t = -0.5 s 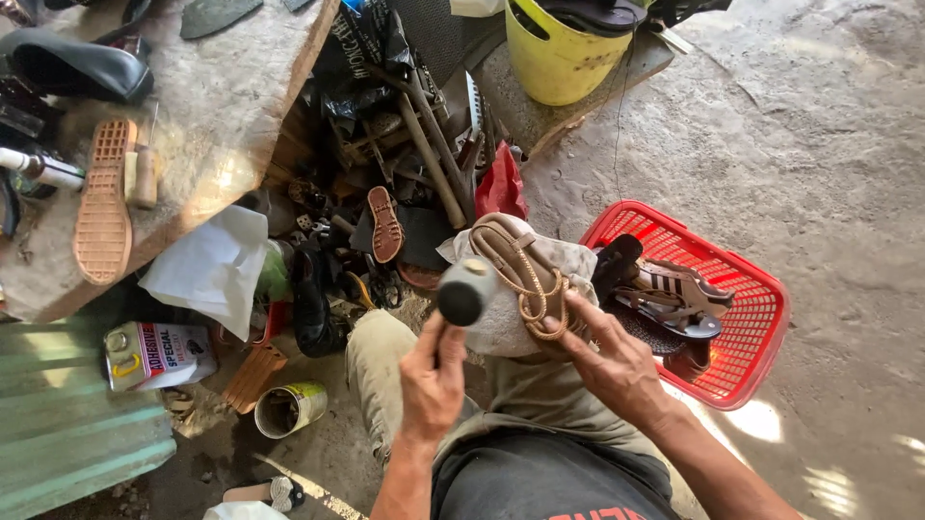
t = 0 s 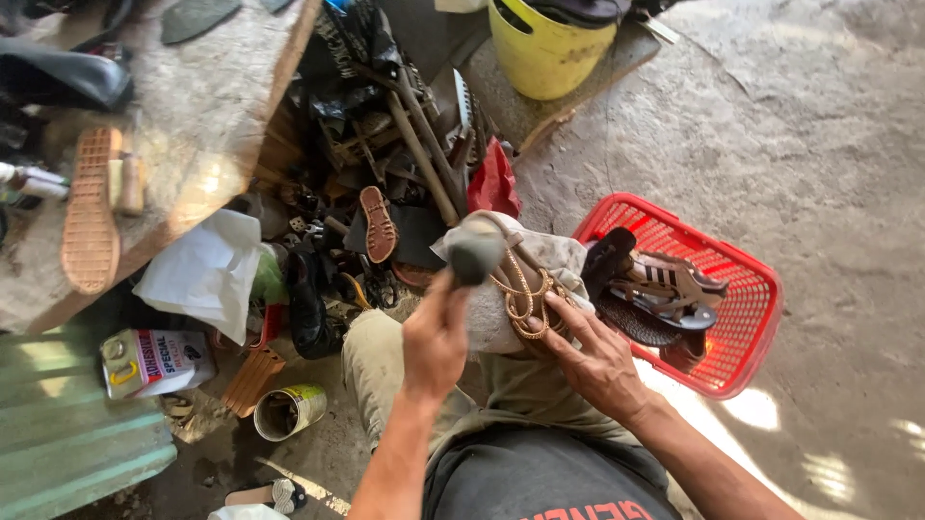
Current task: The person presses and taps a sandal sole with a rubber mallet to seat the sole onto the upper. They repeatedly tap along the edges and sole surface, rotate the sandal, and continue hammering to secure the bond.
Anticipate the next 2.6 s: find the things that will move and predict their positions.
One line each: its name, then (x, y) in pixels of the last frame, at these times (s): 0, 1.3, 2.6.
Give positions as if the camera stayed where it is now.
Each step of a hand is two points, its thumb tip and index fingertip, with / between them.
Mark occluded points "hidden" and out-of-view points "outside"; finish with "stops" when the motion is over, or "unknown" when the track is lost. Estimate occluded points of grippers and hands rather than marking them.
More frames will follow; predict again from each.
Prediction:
rubber mallet with wooden handle: (468, 266) (185, 172) (224, 186)
tan sandal with gold straps: (522, 286) (550, 289) (499, 318)
left hand: (463, 293)/(465, 271) (222, 207)/(187, 162) (466, 361)/(451, 336)
right hand: (561, 343)/(530, 326) (602, 335)/(602, 305) (519, 327)/(520, 307)

